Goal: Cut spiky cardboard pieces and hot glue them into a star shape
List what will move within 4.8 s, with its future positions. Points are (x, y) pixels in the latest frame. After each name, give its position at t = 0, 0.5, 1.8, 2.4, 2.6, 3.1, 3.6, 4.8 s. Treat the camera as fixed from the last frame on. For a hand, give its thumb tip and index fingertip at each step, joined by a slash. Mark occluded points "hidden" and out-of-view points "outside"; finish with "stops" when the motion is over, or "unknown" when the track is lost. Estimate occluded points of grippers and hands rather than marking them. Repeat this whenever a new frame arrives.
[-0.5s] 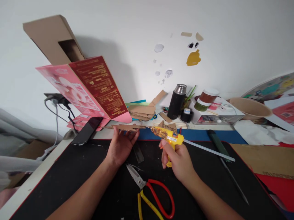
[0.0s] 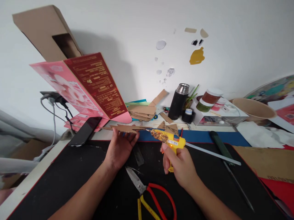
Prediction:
right hand: (161, 141)/(160, 155) (159, 142)/(161, 158) (160, 141)/(162, 158) (160, 142)/(162, 159) (159, 141)/(161, 157) (158, 143)/(161, 158) (157, 145)/(160, 161) (158, 144)/(161, 162)

